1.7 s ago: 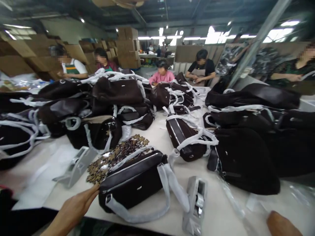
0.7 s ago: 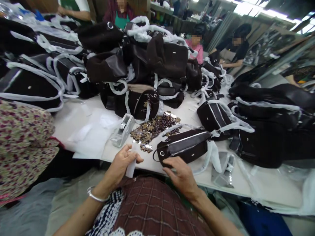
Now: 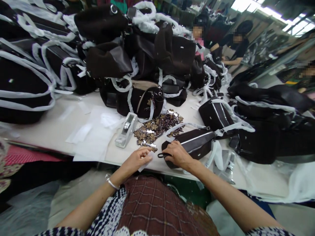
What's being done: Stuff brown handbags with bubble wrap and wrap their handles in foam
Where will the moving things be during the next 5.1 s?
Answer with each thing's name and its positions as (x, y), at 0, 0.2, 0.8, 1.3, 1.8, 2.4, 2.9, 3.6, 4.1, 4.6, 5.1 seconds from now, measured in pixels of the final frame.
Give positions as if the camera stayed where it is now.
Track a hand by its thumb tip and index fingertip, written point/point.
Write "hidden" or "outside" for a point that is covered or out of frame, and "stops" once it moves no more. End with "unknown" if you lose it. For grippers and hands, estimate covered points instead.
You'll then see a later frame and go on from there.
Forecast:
small brown zippered handbag: (190, 146) (191, 145) (193, 145) (193, 145) (193, 144) (193, 144) (196, 144) (198, 146) (200, 145) (200, 146) (202, 148)
small white foam sheet: (145, 161) (154, 158) (153, 159) (151, 159) (150, 158) (151, 159) (157, 156) (162, 155) (163, 155) (164, 155) hidden
left hand: (153, 158)/(150, 161) (161, 161)/(160, 162) (160, 157)/(162, 158) (156, 156)/(156, 157) (155, 153)/(152, 157) (157, 154)/(156, 157) (161, 156)/(161, 157) (173, 157)/(172, 154) (179, 153)/(174, 152) (176, 153)/(173, 157) (179, 154)/(177, 153)
right hand: (165, 159)/(163, 154) (165, 158)/(163, 153) (163, 153)/(160, 155) (163, 154)/(162, 153) (163, 154)/(162, 154) (162, 156)/(161, 155) (168, 157)/(167, 154) (175, 157)/(174, 148) (176, 159)/(177, 149) (178, 155)/(179, 153) (176, 154)/(178, 153)

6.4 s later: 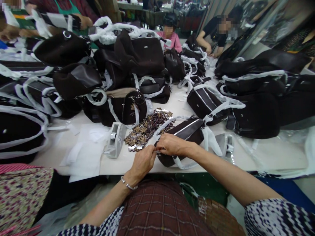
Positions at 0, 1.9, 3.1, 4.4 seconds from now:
small brown zippered handbag: (183, 138) (183, 143) (183, 140) (175, 137)
small white foam sheet: hidden (151, 151) (157, 153) (159, 155)
left hand: (155, 151)/(155, 153) (163, 155)/(157, 159) (161, 153)/(156, 159) (157, 152)/(155, 158)
right hand: (159, 150)/(160, 151) (238, 161)/(237, 163) (191, 172)/(189, 174) (155, 155)/(156, 156)

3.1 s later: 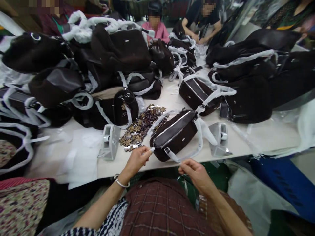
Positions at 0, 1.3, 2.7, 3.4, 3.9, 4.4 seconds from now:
small brown zippered handbag: (175, 135) (166, 133) (165, 133) (164, 133) (165, 136) (172, 136)
small white foam sheet: (152, 150) (154, 152) hidden (152, 148) (143, 152) (143, 152)
left hand: (153, 151)/(149, 157) (148, 150)/(148, 156) (147, 151)/(149, 152) (147, 149)/(147, 153) (142, 140)/(146, 147) (145, 116)/(148, 118)
right hand: (184, 165)/(183, 167) (148, 153)/(150, 154) (149, 145)/(150, 148) (150, 151)/(145, 147) (161, 156)/(157, 148) (192, 147)/(193, 147)

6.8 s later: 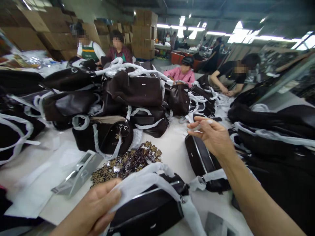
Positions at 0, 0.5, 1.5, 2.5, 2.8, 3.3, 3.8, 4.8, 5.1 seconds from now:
small brown zippered handbag: (148, 210) outside outside outside outside outside outside outside outside
narrow white foam strip: (199, 121) hidden outside (84, 221) (77, 224) (83, 218) (76, 226) outside outside
left hand: (123, 187)/(122, 202) outside outside/(99, 212) (89, 218)/(97, 200) (78, 216)/(89, 202) (75, 225)/(90, 209) (69, 228)/(78, 224) outside outside

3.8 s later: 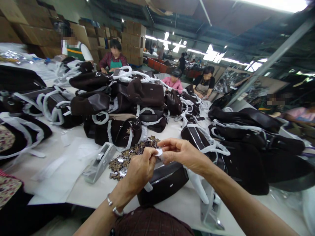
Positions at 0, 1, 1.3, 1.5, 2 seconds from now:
narrow white foam strip: (158, 152) (163, 154) (165, 154) (166, 147) (168, 147)
left hand: (154, 155)/(157, 154) (161, 161)/(162, 162) (162, 157)/(162, 158) (164, 157)/(166, 162) (163, 161)/(166, 145)
right hand: (161, 154)/(158, 147) (164, 154)/(162, 154) (161, 150)/(164, 151) (164, 137)/(165, 141) (159, 128)/(161, 130)

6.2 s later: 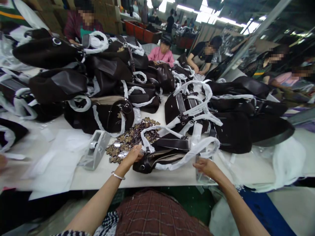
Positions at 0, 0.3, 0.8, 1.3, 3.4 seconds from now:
large brown suede handbag: (162, 154) (162, 154) (160, 148) (166, 148) hidden
coiled foam-wrapped strap: (145, 147) (145, 140) (121, 152) (166, 154) hidden
left hand: (143, 145)/(143, 149) (142, 143)/(141, 142) (124, 155)/(119, 147) (158, 153)/(163, 151) outside
right hand: (192, 162)/(195, 163) (169, 158)/(167, 161) (157, 155)/(157, 141) (176, 148)/(172, 145) outside

